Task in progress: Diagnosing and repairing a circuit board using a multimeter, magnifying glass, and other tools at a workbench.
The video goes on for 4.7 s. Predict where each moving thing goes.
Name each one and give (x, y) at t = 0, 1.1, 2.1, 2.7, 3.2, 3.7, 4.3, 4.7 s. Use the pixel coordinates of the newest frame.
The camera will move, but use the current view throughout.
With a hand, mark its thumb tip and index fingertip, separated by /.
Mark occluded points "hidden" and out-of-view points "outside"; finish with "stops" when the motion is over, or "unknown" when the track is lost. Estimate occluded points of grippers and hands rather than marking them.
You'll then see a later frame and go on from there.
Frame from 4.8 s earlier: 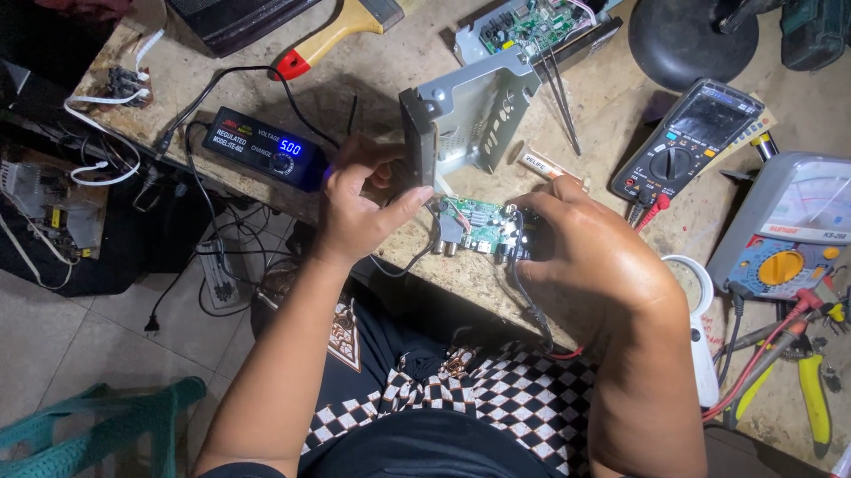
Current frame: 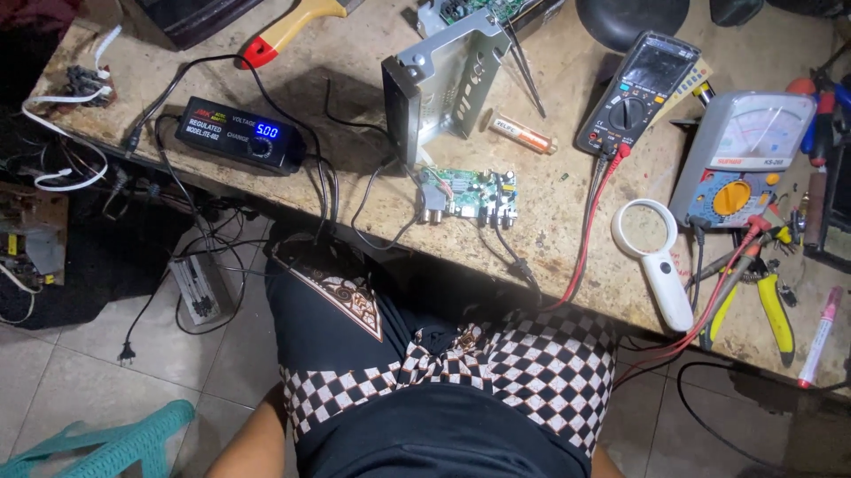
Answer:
grey metal device casing: (443, 88) (443, 88) (443, 88) (441, 92) (445, 89) (445, 89) (438, 88) (461, 111)
left hand: (261, 295)/(268, 304) (254, 326)/(261, 336) (430, 211)/(394, 177) (425, 165)/(391, 147) (432, 210)/(384, 163) (407, 227)/(390, 201) (417, 177)/(378, 163) (422, 169)/(403, 137)

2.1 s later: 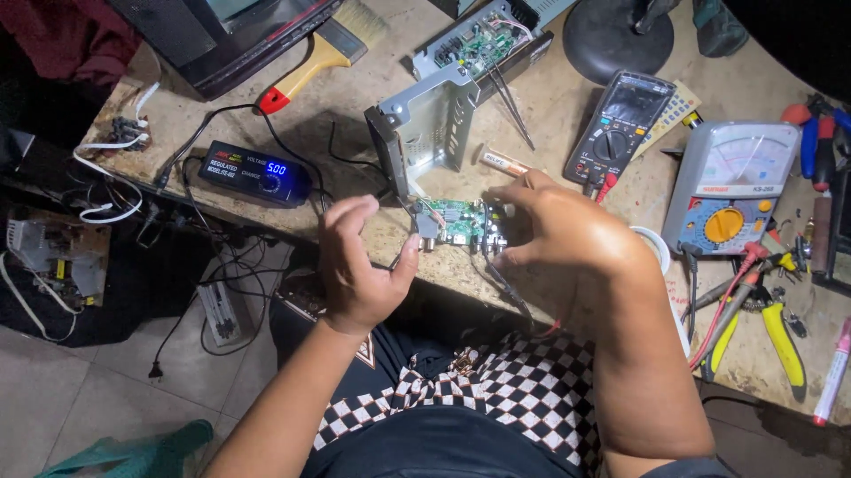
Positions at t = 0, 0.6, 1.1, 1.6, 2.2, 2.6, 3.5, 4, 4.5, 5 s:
grey metal device casing: (420, 130) (425, 128) (426, 125) (426, 125) (425, 123) (444, 143) (420, 160) (411, 170) (418, 166) (420, 163)
green circuit board with ports: (456, 223) (462, 226) (468, 227) (470, 226) (468, 225) (466, 227) (470, 225) stops
left hand: (411, 235)/(376, 204) (411, 192)/(381, 177) (419, 234)/(371, 192) (398, 250)/(379, 225) (407, 204)/(371, 192) (409, 197)/(391, 168) (408, 198)/(385, 169) stops

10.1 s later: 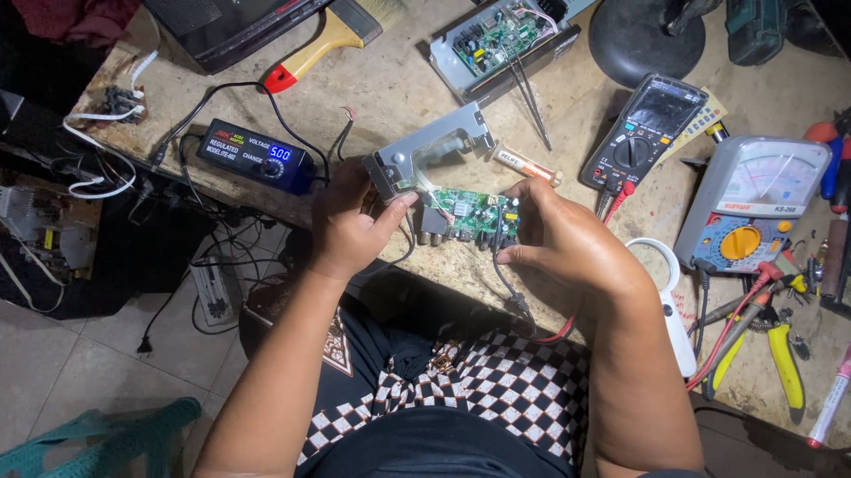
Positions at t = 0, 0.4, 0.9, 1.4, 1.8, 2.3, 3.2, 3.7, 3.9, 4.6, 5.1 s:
grey metal device casing: (427, 149) (426, 147) (418, 146) (414, 145) (409, 156) (434, 151) (433, 114) stops
white magnifying glass: (664, 291) (664, 291) (664, 291) (664, 291) (664, 291) (652, 299) (565, 250) (531, 224) stops
left hand: (418, 191)/(390, 174) (418, 191)/(392, 173) (417, 193)/(393, 163) (413, 195)/(391, 162) (409, 197)/(387, 169) (411, 196)/(392, 170) (414, 195)/(383, 158) (428, 239)/(387, 188) (425, 243)/(396, 220) (426, 241)/(408, 217) (428, 241)/(411, 213)
right hand: (507, 259)/(513, 194) (504, 257)/(511, 192) (505, 260)/(515, 196) (500, 266)/(507, 191) (594, 296)/(610, 259) (625, 314)/(686, 299) (539, 279)/(559, 261) (506, 252)/(536, 239) (504, 252)/(536, 241) (499, 247)/(535, 233) (508, 254)/(536, 238)

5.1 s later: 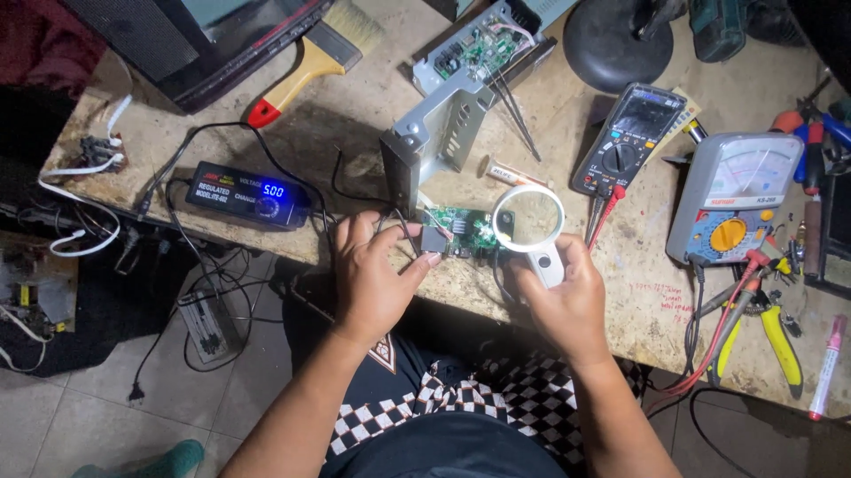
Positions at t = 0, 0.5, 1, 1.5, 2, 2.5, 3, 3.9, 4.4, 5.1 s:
white magnifying glass: (536, 240) (497, 270) (473, 279) (490, 282) (525, 280) (539, 317) (524, 312) (534, 310) (569, 312) (532, 304)
right hand: (514, 265)/(540, 247) (493, 295)/(510, 265) (486, 301)/(501, 273) (511, 307)/(529, 283) (511, 311)/(528, 278) (500, 338)/(503, 307) (499, 338)/(499, 308) stops

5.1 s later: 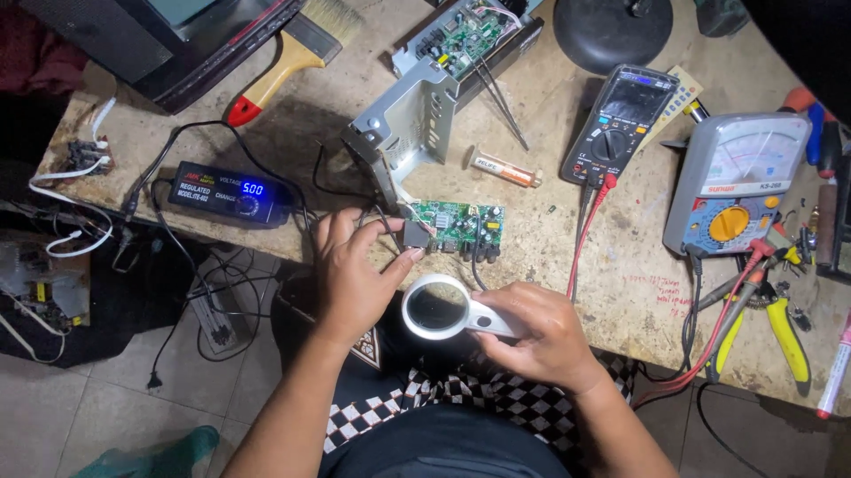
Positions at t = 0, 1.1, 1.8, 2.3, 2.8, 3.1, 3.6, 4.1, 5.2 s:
white magnifying glass: (457, 312) (443, 260) (445, 260) (445, 261) (444, 262) (488, 270) (624, 270) (648, 224) (648, 224)
left hand: (417, 257)/(397, 229) (409, 263)/(397, 231) (408, 263)/(397, 231) (407, 263)/(397, 231) (408, 263)/(396, 231) (410, 262)/(396, 234) (405, 253)/(379, 246) (387, 230)/(339, 212) (314, 85)/(302, 86)
right hand: (479, 332)/(473, 301) (469, 281)/(485, 251) (467, 281)/(484, 250) (467, 283)/(484, 250) (465, 283)/(483, 250) (496, 292)/(520, 261) (605, 299)/(637, 275) (637, 263)/(696, 220) (499, 106)/(533, 74)

